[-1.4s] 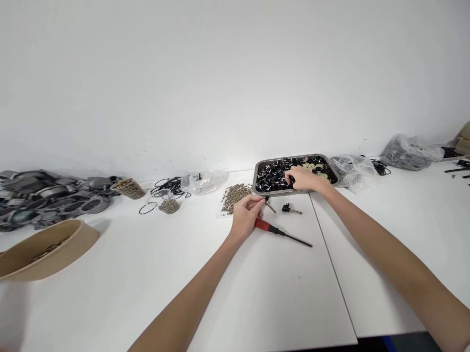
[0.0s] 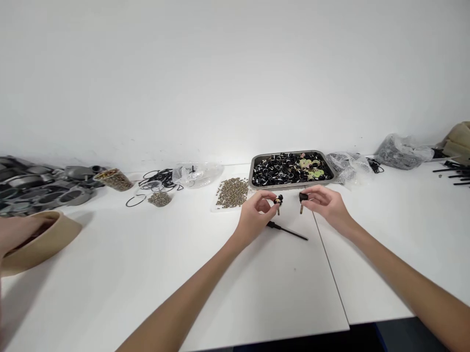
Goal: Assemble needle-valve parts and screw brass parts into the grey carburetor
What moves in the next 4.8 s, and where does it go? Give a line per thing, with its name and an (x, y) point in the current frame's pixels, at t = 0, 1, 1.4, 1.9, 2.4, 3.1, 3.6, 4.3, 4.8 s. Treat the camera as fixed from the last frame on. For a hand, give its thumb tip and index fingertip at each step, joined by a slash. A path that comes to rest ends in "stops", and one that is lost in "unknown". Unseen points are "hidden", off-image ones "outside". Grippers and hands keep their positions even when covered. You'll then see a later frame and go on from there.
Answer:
black valve with brass stem: (279, 202) (294, 219) (290, 213) (289, 213) (287, 211) (282, 206) (278, 203) (264, 195) (267, 197)
black capped valve with brass stem: (303, 199) (302, 205) (300, 209) (303, 205) (302, 215) stops
left hand: (279, 205)/(275, 201) (290, 222)/(290, 217) (287, 216)/(286, 214) (287, 216)/(287, 213) (285, 212)/(288, 209) (280, 205)/(281, 205) (279, 203)/(275, 198) (263, 188)/(262, 192) (268, 190)/(269, 188)
right hand: (302, 203)/(303, 196) (304, 208)/(304, 197) (301, 212)/(301, 202) (305, 203)/(304, 198) (301, 213)/(299, 209) (358, 157)/(350, 150) (339, 158)/(346, 163) unknown

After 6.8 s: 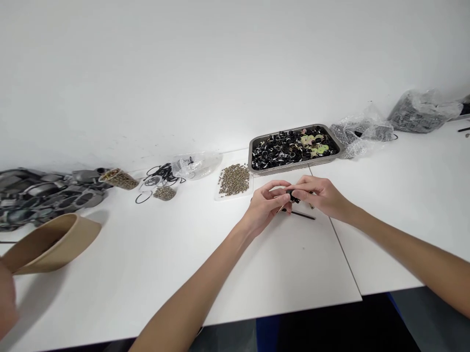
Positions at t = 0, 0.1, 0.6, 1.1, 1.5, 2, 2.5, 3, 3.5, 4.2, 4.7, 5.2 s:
black valve with brass stem: (289, 197) (289, 197) (288, 190) (292, 193) (292, 191) (291, 189) (292, 187) (293, 188) (291, 190) (292, 191) (291, 190) (292, 195)
small black plastic cap: (295, 197) (295, 197) (292, 190) (297, 193) (296, 191) (297, 189) (295, 185) (296, 186) (293, 188) (295, 189) (293, 188) (293, 194)
left hand: (292, 196)/(289, 186) (292, 196)/(290, 186) (288, 188)/(286, 181) (293, 191)/(287, 187) (293, 189)/(290, 187) (294, 192)/(288, 187) (292, 191)/(288, 184) (295, 191)/(287, 186) (295, 196)/(289, 189) (295, 193)/(290, 192) (294, 192)/(287, 197) (295, 200)/(285, 201)
right hand: (292, 193)/(285, 193) (292, 193)/(287, 197) (287, 203)/(286, 187) (293, 198)/(290, 192) (294, 197)/(290, 192) (295, 194)/(284, 188) (294, 193)/(289, 184) (293, 193)/(289, 184) (294, 189)/(292, 187) (297, 194)/(295, 183) (295, 193)/(295, 184) (294, 198)/(295, 188)

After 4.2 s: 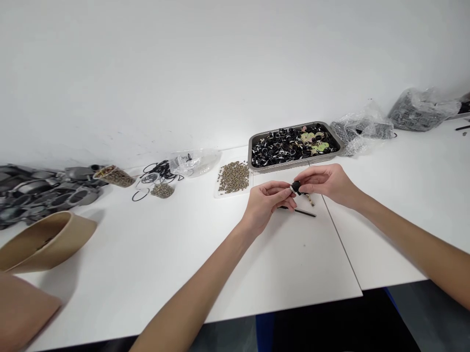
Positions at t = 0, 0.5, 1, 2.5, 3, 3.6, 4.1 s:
black valve with brass stem: (294, 188) (292, 187) (293, 192) (286, 197) (287, 195) (285, 198) (285, 203)
small black plastic cap: (296, 186) (294, 185) (295, 191) (289, 196) (291, 193) (289, 195) (288, 201)
left hand: (296, 190)/(291, 189) (295, 189)/(288, 194) (297, 197)/(287, 198) (289, 191)/(286, 193) (291, 189)/(282, 188) (292, 190)/(283, 192) (291, 191)/(283, 195)
right hand: (299, 191)/(296, 180) (297, 190)/(296, 181) (296, 194)/(296, 185) (288, 201)/(291, 192) (292, 196)/(293, 190) (291, 200)/(288, 197) (289, 210)/(288, 196)

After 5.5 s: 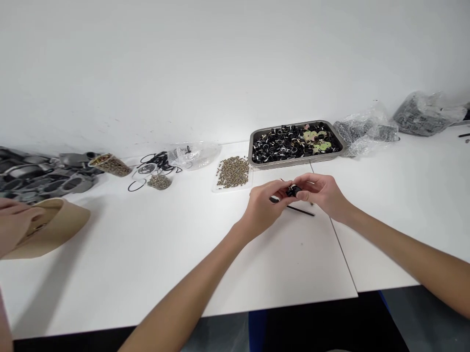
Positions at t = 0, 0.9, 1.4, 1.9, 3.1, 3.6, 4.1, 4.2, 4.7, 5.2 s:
black valve with brass stem: (290, 190) (289, 183) (279, 191) (287, 187) (288, 192) (289, 190) stops
left hand: (298, 196)/(296, 188) (303, 195)/(302, 178) (289, 178)/(293, 186) (291, 186)/(292, 187) (297, 197)/(296, 191) (298, 195)/(292, 189) (298, 195)/(291, 190) (299, 194)/(291, 190) (300, 193)/(289, 192) (297, 189)/(289, 185)
right hand: (294, 194)/(295, 185) (295, 188)/(300, 186) (293, 182)/(295, 186) (299, 178)/(301, 180) (296, 186)/(295, 186) (296, 187)/(293, 188) (296, 186)/(292, 193) (296, 185)/(293, 193) (292, 189)/(292, 193) (290, 187)/(293, 187)

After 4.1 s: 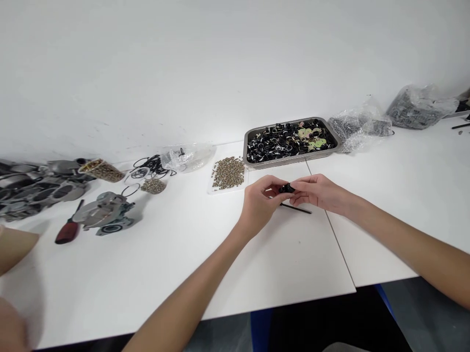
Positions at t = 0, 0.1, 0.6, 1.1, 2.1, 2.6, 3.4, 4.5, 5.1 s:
black valve with brass stem: (284, 189) (284, 188) (282, 188) (283, 186) (285, 184) (286, 183) (288, 187) (282, 179) (277, 183)
small black plastic cap: (289, 188) (289, 187) hidden hidden (289, 188) (290, 186) (292, 190) (278, 176) (278, 178)
left hand: (294, 193)/(286, 189) (295, 192)/(286, 188) (295, 191)/(284, 190) (292, 188)/(284, 183) (294, 195)/(283, 188) (292, 189)/(283, 188) (292, 192)/(285, 193) (287, 182)/(281, 171) (276, 179)/(278, 174)
right hand: (290, 184)/(287, 191) (290, 183)/(288, 191) (286, 187)/(288, 192) (284, 186)/(288, 186) (282, 204)/(289, 182) (290, 191)/(292, 186) (290, 191)/(297, 193) (289, 188)/(296, 205) (286, 188)/(285, 182)

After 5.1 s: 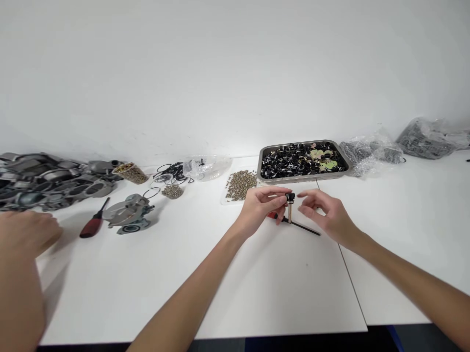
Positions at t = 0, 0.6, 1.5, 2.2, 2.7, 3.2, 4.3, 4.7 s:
black valve with brass stem: (290, 201) (296, 211) (304, 206) (291, 202) (293, 202) (279, 195) (283, 204) (283, 204)
small black plastic cap: (291, 197) (298, 207) (304, 203) (292, 197) (293, 199) (278, 193) (282, 200) (282, 200)
grey metal carburetor: (129, 213) (129, 213) (129, 213) (129, 213) (129, 213) (129, 213) (132, 218) (169, 208)
left hand: (290, 198)/(291, 193) (297, 206)/(296, 204) (306, 215)/(307, 198) (292, 197)/(296, 196) (298, 207)/(295, 197) (283, 197)/(281, 191) (151, 204)/(140, 196) (182, 204)/(170, 197)
right hand: (298, 207)/(296, 200) (300, 215)/(297, 205) (306, 208)/(304, 202) (300, 203)/(302, 221) (293, 219)/(297, 229) (309, 194)/(306, 197) (317, 193)/(315, 203) (316, 195)/(314, 204)

